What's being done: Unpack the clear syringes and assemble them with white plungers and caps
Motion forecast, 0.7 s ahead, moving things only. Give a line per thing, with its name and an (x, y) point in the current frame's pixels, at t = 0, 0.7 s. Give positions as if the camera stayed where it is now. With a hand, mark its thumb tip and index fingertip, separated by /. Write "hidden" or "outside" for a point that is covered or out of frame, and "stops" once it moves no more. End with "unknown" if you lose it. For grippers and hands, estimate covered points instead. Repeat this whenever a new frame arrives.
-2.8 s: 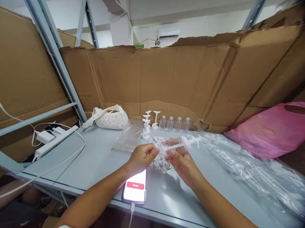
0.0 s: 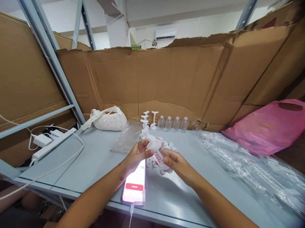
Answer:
clear syringe with white plunger: (157, 152) (158, 145)
left hand: (155, 152)/(160, 142) (141, 131)/(144, 130)
right hand: (162, 158)/(153, 155) (161, 155)/(161, 142)

